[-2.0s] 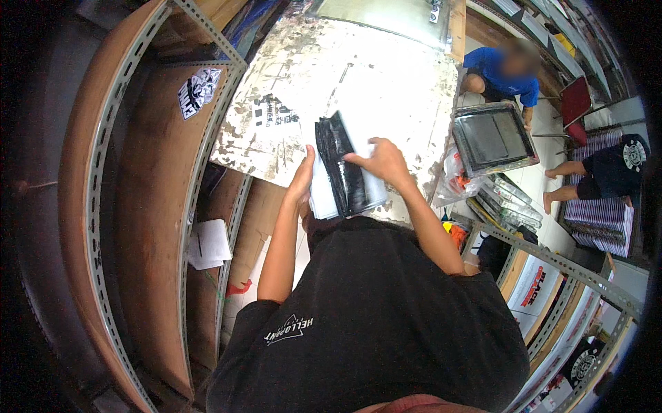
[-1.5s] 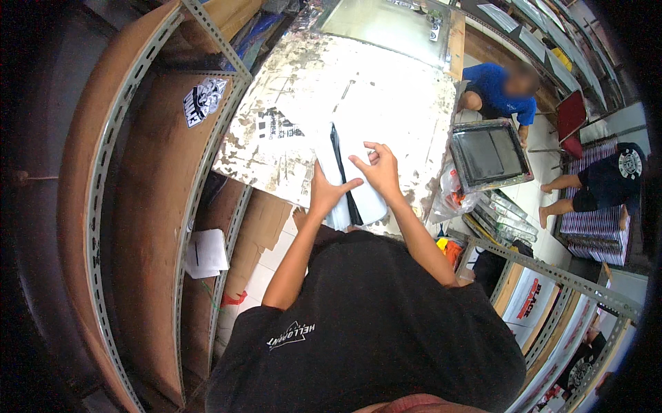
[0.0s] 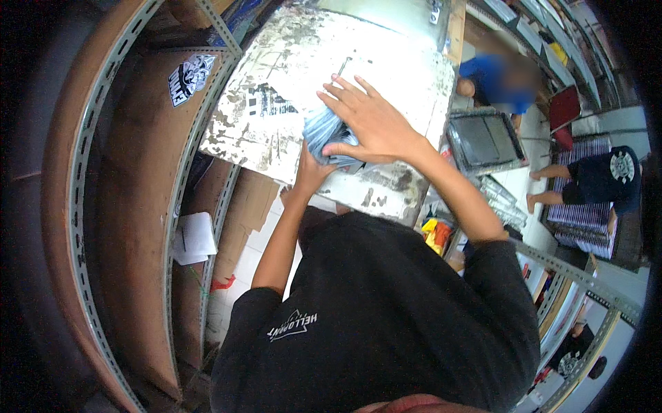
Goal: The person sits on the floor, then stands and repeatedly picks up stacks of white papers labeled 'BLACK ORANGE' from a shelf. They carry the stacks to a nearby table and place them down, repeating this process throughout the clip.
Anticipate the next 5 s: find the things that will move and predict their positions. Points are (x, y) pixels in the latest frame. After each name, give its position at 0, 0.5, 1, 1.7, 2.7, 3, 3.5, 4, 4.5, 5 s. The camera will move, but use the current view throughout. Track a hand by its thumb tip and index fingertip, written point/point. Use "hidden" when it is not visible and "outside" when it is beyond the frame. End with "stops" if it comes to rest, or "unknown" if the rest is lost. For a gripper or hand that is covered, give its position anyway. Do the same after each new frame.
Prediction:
stack of white BLACK ORANGE plastic bags: (329, 134) (359, 129) (351, 139) (343, 148) (366, 151) (369, 155) (366, 154) (354, 156) (356, 158) (366, 108)
left hand: (342, 166)/(318, 132) (339, 160)/(320, 134) (326, 131)/(315, 129) (319, 142)/(313, 145) (320, 143)/(312, 144) (317, 142)/(308, 140) (320, 142)/(311, 143) (313, 148)/(304, 151) (307, 149)/(299, 147) (308, 131)/(301, 126)
right hand: (325, 153)/(319, 89) (416, 140)/(425, 100) (384, 132)/(386, 127) (345, 152)/(342, 136) (428, 144)/(431, 137) (328, 161)/(323, 147) (416, 141)/(442, 140) (401, 144)/(423, 147) (401, 148)/(409, 148) (409, 136)/(422, 132)

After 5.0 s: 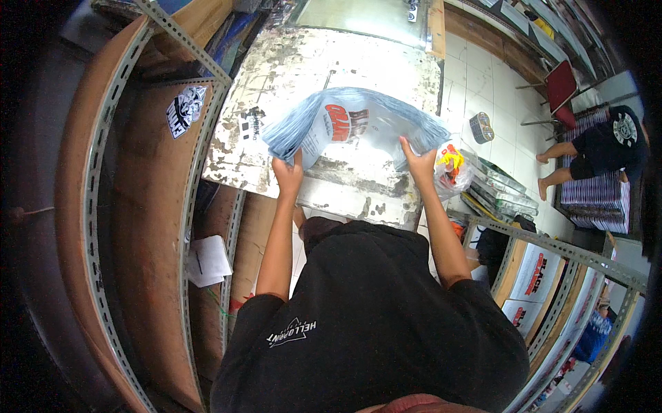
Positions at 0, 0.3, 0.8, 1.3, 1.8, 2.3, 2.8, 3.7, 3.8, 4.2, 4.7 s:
stack of white BLACK ORANGE plastic bags: (352, 119) (351, 142) (342, 167) (187, 179) (204, 192) (182, 167) (211, 165) (262, 162) (267, 162) (253, 161) (262, 163)
smaller bunch of white BLACK ORANGE plastic bags: hidden hidden hidden hidden hidden hidden hidden hidden hidden (313, 166) (364, 160)
left hand: (299, 149)/(292, 145) (294, 149)/(287, 145) (295, 172)/(289, 168) (165, 218)/(170, 217) unknown
right hand: (399, 140)/(412, 134) (407, 137)/(408, 132) (390, 153)/(393, 142) (197, 139)/(205, 131) (189, 146)/(199, 136) (164, 147)/(165, 132) (241, 127)/(254, 117) (306, 166)/(333, 157) (310, 167)/(335, 161) (342, 168)/(361, 163) (394, 178)/(408, 177)

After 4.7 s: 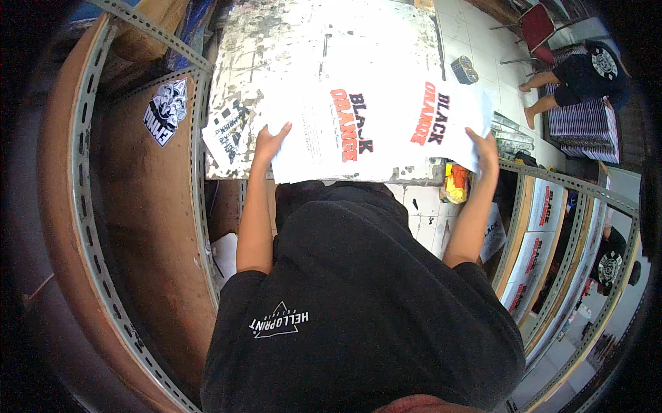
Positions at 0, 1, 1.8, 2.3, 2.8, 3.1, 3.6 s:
stack of white BLACK ORANGE plastic bags: (336, 126) (324, 130) (303, 134) (314, 141) (309, 138) (314, 129) (311, 175)
smaller bunch of white BLACK ORANGE plastic bags: (432, 116) (413, 120) (379, 114) (417, 133) (401, 119) (407, 77) (327, 70)
left hand: (291, 124)/(281, 125) (285, 130)/(274, 124) (261, 130)/(257, 131) (264, 132)/(257, 132) stops
right hand: (466, 129)/(470, 128) (448, 133)/(449, 129) (418, 120)/(425, 118) (452, 144)/(453, 141) (430, 121)/(434, 113) (426, 59)/(431, 52) (396, 59)/(406, 54)

